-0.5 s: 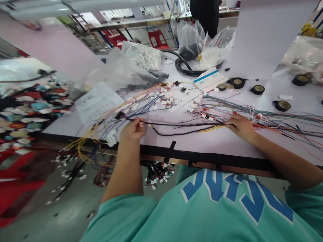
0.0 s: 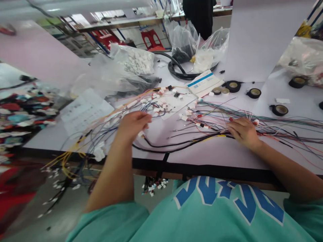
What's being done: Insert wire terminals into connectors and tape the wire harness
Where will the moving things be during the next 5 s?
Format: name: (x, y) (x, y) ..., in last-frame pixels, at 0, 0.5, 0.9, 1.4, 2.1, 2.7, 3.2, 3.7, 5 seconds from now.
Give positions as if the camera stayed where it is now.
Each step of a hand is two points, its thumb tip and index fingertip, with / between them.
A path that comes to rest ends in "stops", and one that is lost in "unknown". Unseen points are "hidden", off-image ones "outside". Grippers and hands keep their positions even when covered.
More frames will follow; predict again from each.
multicolored wire harness with black taped branches: (220, 132) (230, 128) (230, 124) (232, 128) (226, 129) (220, 127) (219, 129) stops
left hand: (151, 118)/(151, 120) (193, 97)/(194, 97) (189, 100)/(187, 94) (193, 110)/(184, 106) (182, 107)/(180, 104) (172, 98)/(167, 96) (175, 99)/(172, 99) (182, 105)/(178, 103) (171, 98)/(164, 98)
right hand: (228, 128)/(224, 127) (252, 114)/(248, 115) (263, 114)/(258, 115) (247, 123)/(249, 125) (244, 150)/(239, 152) (226, 133)/(223, 127) (225, 134)/(226, 135) (227, 132)/(226, 134) (242, 156)/(240, 158)

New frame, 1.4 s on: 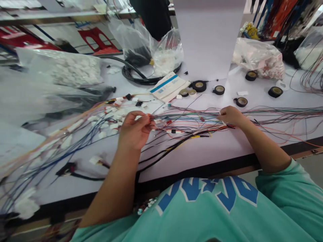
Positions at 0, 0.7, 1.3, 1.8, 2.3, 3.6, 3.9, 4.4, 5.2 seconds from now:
multicolored wire harness with black taped branches: (203, 126) (197, 129) (191, 128) (190, 130) (189, 132) (186, 134) (185, 134) (190, 132) (190, 132)
left hand: (155, 117)/(143, 116) (145, 116)/(141, 113) (126, 109)/(116, 109) (131, 110)/(126, 111) (144, 114)/(138, 113) (121, 110)/(111, 112) (115, 109)/(108, 115) (119, 111)/(117, 115) (130, 111)/(126, 113)
right hand: (217, 118)/(220, 120) (217, 145)/(213, 147) (200, 132)/(197, 127) (198, 134)/(199, 135) (197, 132)/(199, 134) (213, 151)/(215, 153) (214, 150)/(209, 156) (200, 134)/(203, 135) (199, 134)/(200, 138)

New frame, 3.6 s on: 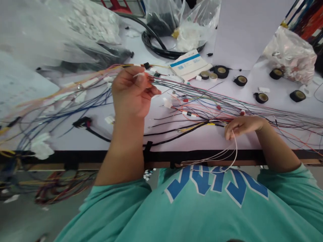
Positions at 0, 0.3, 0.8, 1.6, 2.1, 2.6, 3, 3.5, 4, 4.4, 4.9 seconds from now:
left hand: (150, 74)/(141, 73) (145, 72)/(140, 74) (146, 75)/(147, 78) (156, 78)/(153, 79) (159, 82)/(157, 79) (206, 124)/(209, 116) (205, 125)/(208, 120) (205, 125)/(209, 124) stops
right hand: (230, 138)/(227, 141) (235, 136)/(221, 142) (214, 120)/(215, 123) (213, 121)/(213, 125) (212, 120)/(212, 124) (211, 122)/(212, 125) (212, 120)/(211, 122) (212, 118)/(210, 120) (214, 122)/(211, 122) (212, 121)/(208, 121) (211, 118)/(210, 120)

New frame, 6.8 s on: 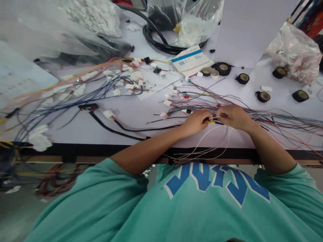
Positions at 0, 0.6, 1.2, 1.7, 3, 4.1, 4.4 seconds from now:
multicolored wire harness with black taped branches: (213, 118) (206, 116) (216, 118) (215, 116) (212, 117) (209, 124) (208, 124)
left hand: (205, 121)/(211, 122) (211, 117)/(216, 115) (208, 122)/(209, 125) (210, 120)/(210, 123) (209, 122)/(205, 121) (138, 114)/(142, 113) (131, 114)/(138, 113)
right hand: (220, 118)/(218, 119) (174, 105)/(173, 107) (226, 22)/(218, 37) (215, 106)/(213, 101) (213, 121)/(213, 118) (219, 122)/(218, 124) (218, 125)/(218, 121)

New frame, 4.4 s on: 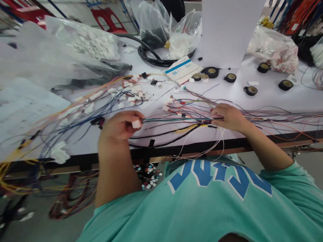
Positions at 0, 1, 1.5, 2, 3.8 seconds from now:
multicolored wire harness with black taped branches: (203, 120) (205, 122) (203, 121) (203, 122) (210, 118)
left hand: (135, 120)/(140, 119) (147, 126)/(149, 123) (149, 127)/(150, 125) (141, 132)/(144, 129) (133, 125)/(138, 120)
right hand: (213, 121)/(212, 117) (227, 123)/(222, 118) (220, 97)/(224, 103) (221, 88)/(220, 94) (243, 114)/(241, 106)

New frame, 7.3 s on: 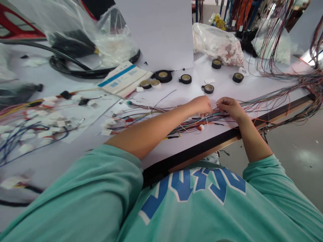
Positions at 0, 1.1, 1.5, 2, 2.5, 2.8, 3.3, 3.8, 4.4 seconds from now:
multicolored wire harness with black taped branches: (187, 124) (189, 125) (188, 124) (184, 125) (186, 126) (180, 127) (176, 126) (178, 125) (179, 125)
left hand: (212, 113)/(209, 117) (213, 111)/(213, 112) (205, 113)/(206, 112) (209, 110)/(212, 111) (199, 115)/(196, 120) (186, 116)/(186, 119) (169, 122)/(172, 124) (166, 125)/(169, 128) (163, 124)/(166, 127)
right hand: (215, 107)/(218, 106) (218, 115)/(212, 110) (220, 116)/(217, 116) (216, 116)/(211, 113) (214, 102)/(213, 105) (215, 103)/(216, 107) (210, 103)/(214, 107) (227, 92)/(229, 98) (230, 98)/(228, 101)

